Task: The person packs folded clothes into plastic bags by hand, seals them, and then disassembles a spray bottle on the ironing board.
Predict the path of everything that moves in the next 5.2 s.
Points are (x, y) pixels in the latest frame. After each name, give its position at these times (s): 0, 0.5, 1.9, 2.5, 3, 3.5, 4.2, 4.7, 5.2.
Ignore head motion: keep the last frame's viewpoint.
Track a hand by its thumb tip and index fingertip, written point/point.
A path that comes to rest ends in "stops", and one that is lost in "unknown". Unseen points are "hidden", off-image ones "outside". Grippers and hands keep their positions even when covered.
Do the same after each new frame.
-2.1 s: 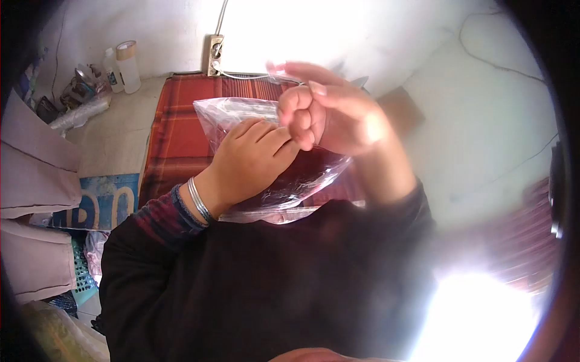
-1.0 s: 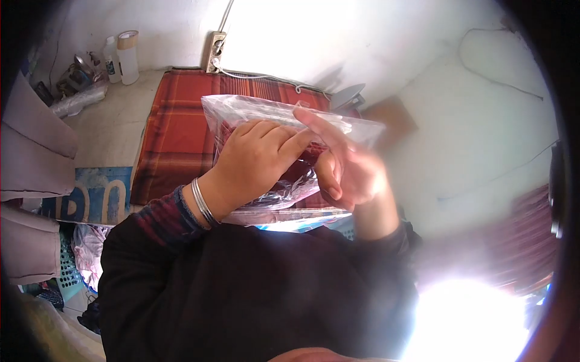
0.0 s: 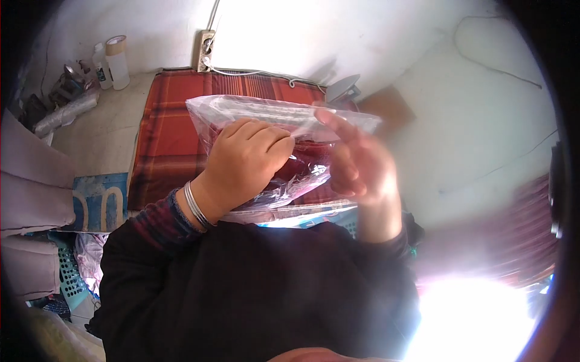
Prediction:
clear plastic bag of folded clothes: (274, 152) (275, 152) (286, 148) (281, 147) (276, 146) (274, 146) (279, 147) (285, 152) (296, 150)
strip of clear tape: (317, 109) (282, 94) hidden hidden hidden hidden hidden hidden hidden
left hand: (282, 151)/(291, 138) (285, 152)/(293, 141) (226, 146)/(227, 113) (272, 162)/(283, 138) (266, 159)/(279, 139) (264, 155)/(278, 142) (268, 160)/(280, 138) (281, 168)/(283, 140) (347, 159)/(351, 120)
right hand: (360, 131)/(317, 115) (303, 145)/(301, 102) (311, 148)/(314, 134) (325, 133)/(334, 96) (330, 133)/(295, 137) (340, 139)/(307, 146) (320, 164)/(323, 125) (314, 186)/(328, 145) (362, 126)/(370, 102)

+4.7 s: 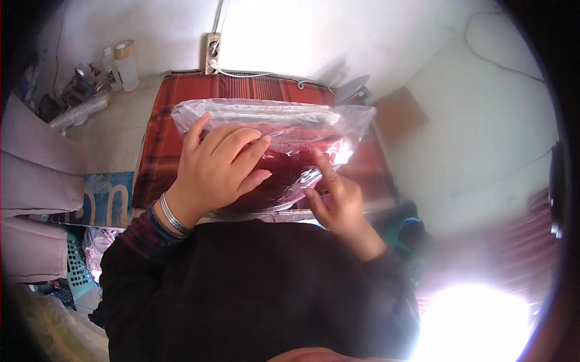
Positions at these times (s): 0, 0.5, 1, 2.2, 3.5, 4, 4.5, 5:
clear plastic bag of folded clothes: (267, 154) (283, 152) (293, 148) (294, 151) (292, 148) (309, 140) (323, 155) (321, 152)
left hand: (264, 171)/(265, 142) (336, 161)/(340, 119) (347, 161)/(346, 121) (317, 135)/(329, 116) (322, 167)/(324, 128) (321, 153)/(320, 125) (308, 133)/(309, 123) (309, 139)/(308, 126)
right hand: (304, 190)/(316, 147) (359, 126)/(369, 100) (366, 127)/(357, 107) (327, 163)/(325, 114) (347, 153)/(347, 128) (407, 151)/(409, 139) (401, 197)/(402, 198) (407, 196)/(408, 191)

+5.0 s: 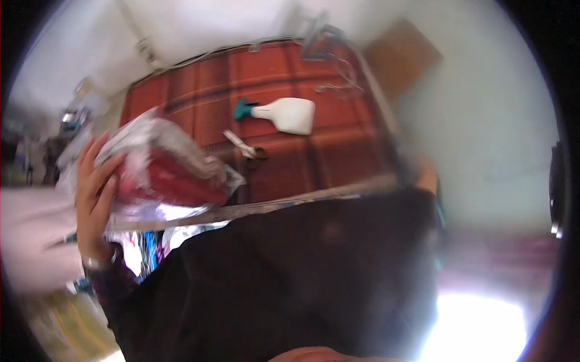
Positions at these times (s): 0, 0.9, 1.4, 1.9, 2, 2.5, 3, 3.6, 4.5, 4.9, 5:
clear plastic bag of folded clothes: (154, 172) (104, 190) (101, 190) (101, 194) (101, 194) (104, 194) (102, 196) (128, 182) (112, 182) (102, 189) (100, 189)
left hand: (111, 179)/(118, 158) (102, 177)/(111, 157) (100, 179)/(108, 160) (102, 182)/(110, 164) (106, 181)/(111, 164) (113, 181)/(112, 163) (112, 179)/(112, 160) (148, 196)/(142, 154) (119, 182)/(110, 144) (118, 191)/(108, 157) (118, 192)/(108, 158)
right hand: (417, 168)/(420, 160) (87, 189)/(95, 183) (118, 159)/(128, 170) (115, 167)/(129, 175) (112, 171)/(129, 178) (110, 187)/(121, 164) (136, 205)/(121, 174) (427, 130)/(428, 127) (417, 125)/(420, 122) (161, 126)/(162, 126) (116, 149)/(123, 149)

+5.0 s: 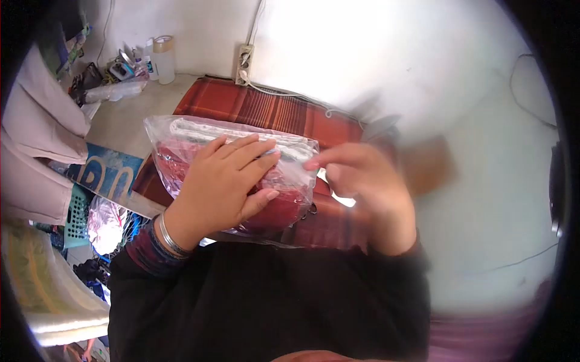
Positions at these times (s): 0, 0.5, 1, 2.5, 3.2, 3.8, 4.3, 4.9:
clear plastic bag of folded clothes: (237, 174) (231, 168) (234, 161) (316, 204) (254, 175) (219, 168) (222, 166) (227, 172)
left hand: (271, 193)/(274, 154) (267, 189)/(269, 153) (268, 185)/(271, 150) (309, 180)/(291, 139) (243, 191)/(240, 145) (206, 197)/(211, 155) (207, 193)/(211, 154) (196, 188)/(200, 154)
right hand: (330, 166)/(315, 164) (315, 136)/(305, 143) (310, 148)/(321, 129) (415, 233)/(413, 232) (423, 203)/(424, 200) (281, 154)/(282, 149) (276, 159)/(280, 134) (270, 143)/(268, 134)

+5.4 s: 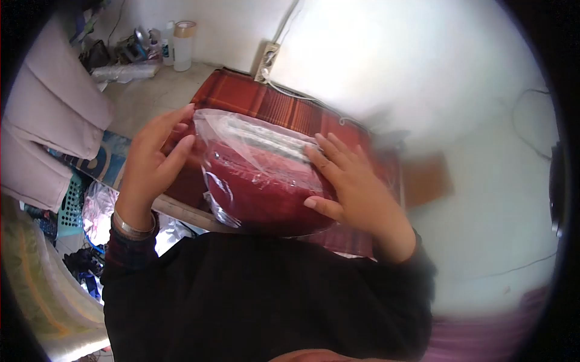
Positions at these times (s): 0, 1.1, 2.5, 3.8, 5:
clear plastic bag of folded clothes: (265, 174) (260, 172) (269, 181) (278, 185) (315, 194)
left hand: (192, 140)/(192, 112) (194, 98)/(182, 115) (212, 162)/(238, 125) (226, 198)/(233, 163) (230, 179)/(244, 155)
right hand: (309, 201)/(312, 149) (212, 183)/(223, 132) (224, 196)/(222, 160) (267, 176)/(262, 154) (413, 237)/(414, 232)

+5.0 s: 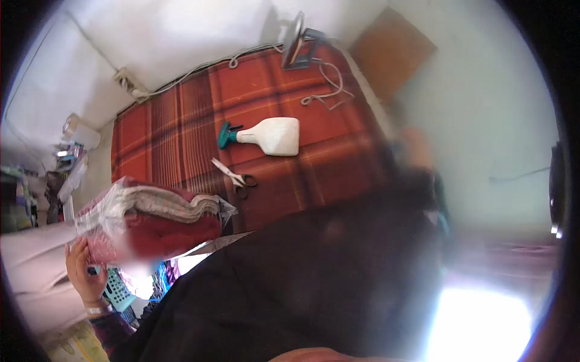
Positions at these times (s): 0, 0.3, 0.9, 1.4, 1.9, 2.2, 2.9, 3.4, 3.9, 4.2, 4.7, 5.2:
clear plastic bag of folded clothes: (152, 222) (122, 236) (110, 246) (111, 243) (115, 241) (115, 241) (111, 243) (112, 241) (148, 230) (150, 225) (108, 239) (94, 250)
left hand: (98, 259)/(86, 246) (102, 263)/(88, 249) (92, 282)/(82, 258) (72, 275)/(70, 245) (80, 283)/(86, 254) (91, 278)/(87, 256) (90, 272)/(82, 255) (72, 276)/(67, 238) (92, 268)/(81, 239) (94, 265)/(80, 237) (80, 281)/(74, 243) (81, 287)/(74, 248)
right hand: (403, 142)/(403, 134) (409, 130)/(414, 115) (77, 300)/(80, 256) (87, 276)/(91, 257) (91, 270)/(98, 258) (85, 275)/(100, 262) (114, 285)/(93, 265) (303, 200)/(329, 171) (398, 136)/(403, 142) (394, 134)/(402, 126) (343, 102)/(346, 98) (83, 287)/(86, 278)

